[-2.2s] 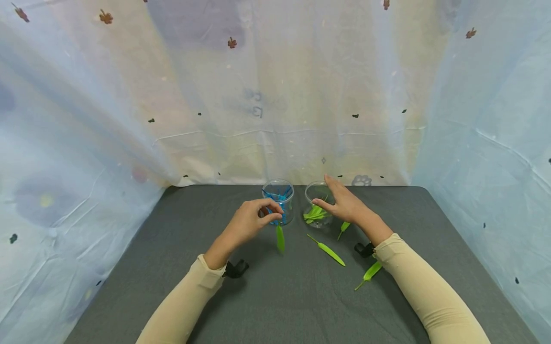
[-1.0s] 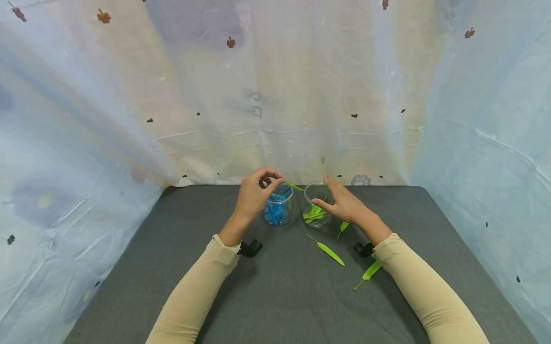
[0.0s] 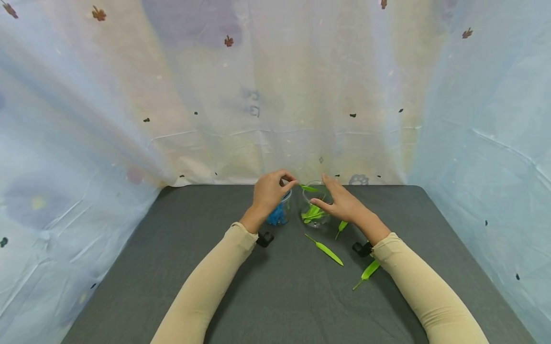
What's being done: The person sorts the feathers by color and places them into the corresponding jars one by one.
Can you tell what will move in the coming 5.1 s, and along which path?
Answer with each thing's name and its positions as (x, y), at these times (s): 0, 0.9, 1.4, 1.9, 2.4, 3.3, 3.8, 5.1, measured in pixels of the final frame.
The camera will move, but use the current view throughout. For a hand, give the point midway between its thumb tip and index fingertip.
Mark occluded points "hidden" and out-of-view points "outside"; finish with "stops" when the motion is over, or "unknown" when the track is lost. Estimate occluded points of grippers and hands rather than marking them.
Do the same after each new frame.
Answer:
green feather: (308, 188) (311, 199) hidden hidden hidden hidden hidden hidden
green feather: hidden hidden hidden (370, 242) (370, 242) (370, 242) (370, 242) (381, 244)
left hand: (294, 183) (304, 189) (302, 188) (303, 187) (309, 189) (316, 190) (316, 190) unknown

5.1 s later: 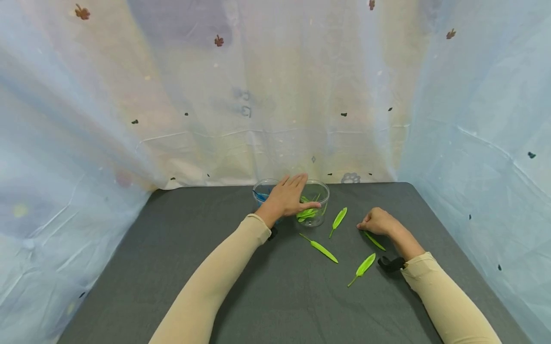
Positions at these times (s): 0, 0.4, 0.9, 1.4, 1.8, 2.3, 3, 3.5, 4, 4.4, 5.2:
green feather: (374, 241) (371, 239) (363, 230) (347, 209) (347, 191) (341, 182) (328, 189) (325, 193) (319, 199) stops
right hand: (361, 229) (358, 227) (347, 211) (350, 196) (353, 182) (350, 172) (333, 178) (329, 182) (332, 182) (339, 190) (332, 228)

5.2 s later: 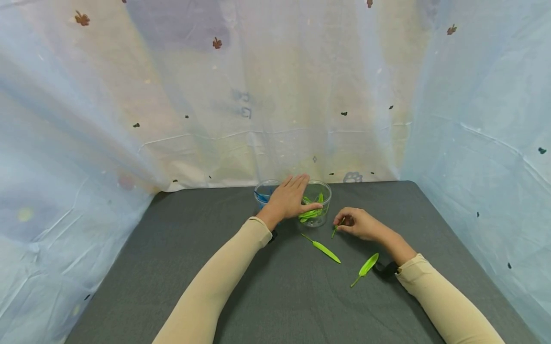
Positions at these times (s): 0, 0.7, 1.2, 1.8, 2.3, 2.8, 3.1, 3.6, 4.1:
green feather: (341, 220) (341, 220) (340, 224) (348, 223) (354, 223) (360, 223) (358, 208) (353, 198) (345, 181)
right hand: (334, 228) (332, 235) (333, 237) (337, 230) (338, 213) (342, 205) (347, 200) (355, 186) (359, 173)

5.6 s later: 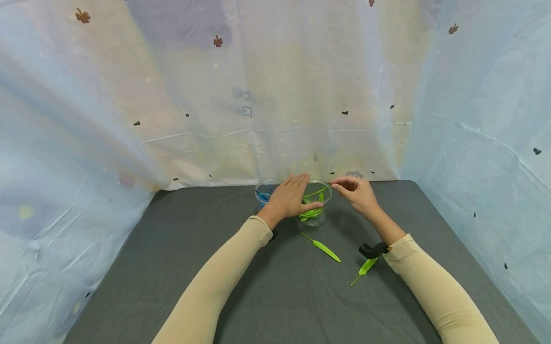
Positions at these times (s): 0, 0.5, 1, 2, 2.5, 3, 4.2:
right hand: (329, 185) (326, 187) (337, 190) (347, 237) (350, 262) (350, 277) (350, 274)

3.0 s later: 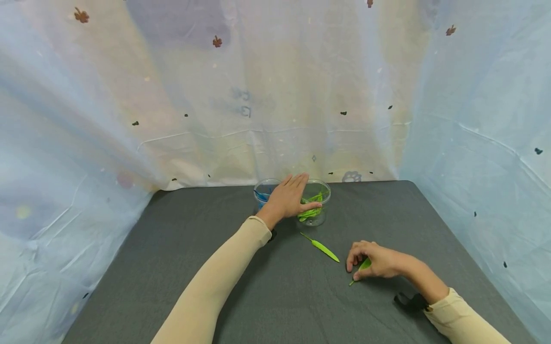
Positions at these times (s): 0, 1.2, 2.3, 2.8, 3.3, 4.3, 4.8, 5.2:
green feather: (366, 264) (363, 265) hidden (356, 219) (348, 192) (319, 191) (315, 194) (315, 197)
right hand: (349, 276) (349, 273) (345, 227) (352, 208) (357, 188) (331, 182) (323, 186) (321, 188)

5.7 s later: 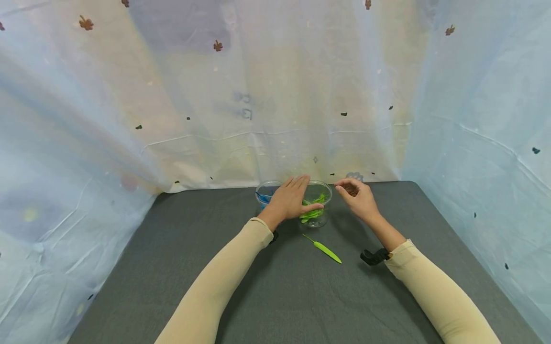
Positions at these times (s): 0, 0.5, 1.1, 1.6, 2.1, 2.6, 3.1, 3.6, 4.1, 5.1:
green feather: (325, 250) (325, 250) (325, 250) (325, 250) (325, 250) (325, 250) (326, 246) (338, 237) (355, 240) (364, 213)
right hand: (333, 187) (344, 203) (332, 231) (319, 241) (311, 243) (307, 243) (312, 245) (327, 235) (336, 220) (353, 193)

